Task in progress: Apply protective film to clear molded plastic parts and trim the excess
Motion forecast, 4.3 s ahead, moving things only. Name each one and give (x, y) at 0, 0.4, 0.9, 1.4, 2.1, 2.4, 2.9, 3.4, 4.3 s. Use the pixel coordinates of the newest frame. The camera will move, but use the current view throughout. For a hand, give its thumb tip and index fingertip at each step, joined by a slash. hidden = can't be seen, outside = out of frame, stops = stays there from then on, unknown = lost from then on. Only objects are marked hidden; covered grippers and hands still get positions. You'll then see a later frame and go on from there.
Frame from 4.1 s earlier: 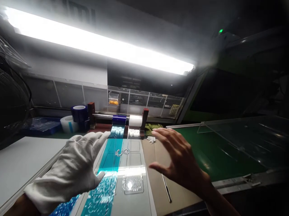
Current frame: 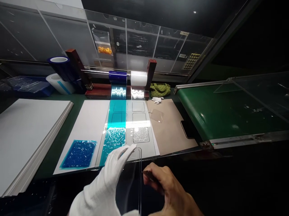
clear square plastic part: (131, 182) (134, 184) (138, 182) (141, 166) (138, 149) (144, 153) (146, 142) (137, 118) (139, 118)
slim metal utility knife: (150, 176) (149, 179) (151, 185) (166, 169) (179, 146) (174, 134) stops
left hand: (122, 161)/(132, 145) (124, 163)/(136, 147) (137, 172)/(141, 147) (141, 173)/(141, 135) (148, 159)/(134, 130) (127, 138)/(154, 144) (133, 131)/(155, 127) (136, 141)/(146, 142) (134, 141)/(148, 140)
right hand: outside/(144, 187) outside/(142, 187) outside/(147, 197) (158, 174)/(157, 167) (173, 141)/(169, 138) (168, 134)/(167, 127) (148, 150)/(145, 125) (139, 120)/(138, 108) (152, 109)/(152, 111)

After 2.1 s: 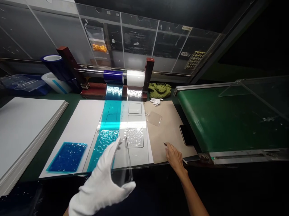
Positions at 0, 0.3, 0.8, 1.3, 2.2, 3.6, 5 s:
clear square plastic part: (122, 161) (131, 164) (135, 151) (131, 121) stops
clear square plastic part: (154, 119) (154, 119) (154, 119) (154, 119) (154, 117) (133, 165) hidden
slim metal utility knife: (176, 154) (170, 140) stops
clear plastic sprue: (147, 116) (147, 116) (147, 116) (146, 115) (146, 114) (141, 156) (181, 170)
left hand: (130, 176)/(119, 138) (112, 146)/(144, 154) (122, 137)/(147, 134) (125, 148)/(136, 149) (123, 148)/(140, 147) unknown
right hand: (169, 148)/(165, 145) (163, 141)/(163, 133) (137, 161)/(135, 131) (133, 123)/(132, 111) (148, 112)/(148, 113) (142, 154)/(139, 160) (181, 166)/(177, 172)

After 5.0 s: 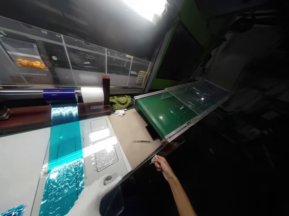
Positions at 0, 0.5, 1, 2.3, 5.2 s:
clear square plastic part: hidden hidden hidden outside (108, 167)
slim metal utility knife: (141, 142) (141, 142) (141, 142) (118, 197) (140, 145)
clear plastic sprue: (153, 161) (183, 148) hidden hidden hidden
right hand: (152, 158)/(151, 165) (184, 143)/(184, 145) (136, 142)/(136, 140) outside/(115, 211) unknown

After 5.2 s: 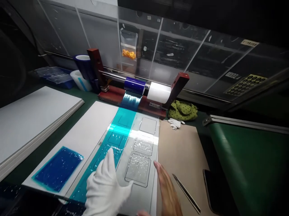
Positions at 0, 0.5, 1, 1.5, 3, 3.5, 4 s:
clear square plastic part: (135, 192) (136, 167) (149, 125) stops
slim metal utility knife: (186, 193) (186, 193) (186, 193) (186, 193) (148, 151) (153, 154) (174, 176)
left hand: (126, 178)/(107, 151) (123, 170)/(120, 144) (123, 181)/(98, 170) (128, 188)/(110, 174) (128, 161)/(129, 155) (131, 161)/(129, 156) (127, 166)/(124, 167)

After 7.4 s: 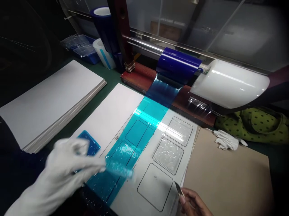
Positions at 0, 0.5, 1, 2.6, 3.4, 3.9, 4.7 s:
clear square plastic part: (168, 154) (168, 154) (168, 154) (168, 154) (167, 154) (148, 111) (150, 112)
slim metal utility knife: hidden hidden outside (223, 180) (192, 207) (202, 212) (196, 198)

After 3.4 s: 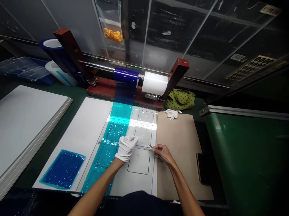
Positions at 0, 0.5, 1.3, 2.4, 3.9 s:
clear square plastic part: (142, 137) (118, 111) (122, 113) stops
clear square plastic part: (145, 118) (145, 118) (145, 118) (145, 118) (140, 162)
slim metal utility knife: (157, 154) (163, 154) (161, 151) (174, 144) (179, 161)
roll of clear protective film: (155, 83) (155, 83) (155, 83) (155, 83) (159, 90)
left hand: (138, 140)/(136, 138) (120, 112)/(117, 114) (121, 108)/(118, 107) (140, 122)/(139, 125) (135, 164)/(132, 166)
right hand: (153, 149)/(153, 150) (158, 149)/(159, 151) (158, 148)/(159, 150) (168, 141)/(168, 143) (155, 169)/(151, 171)

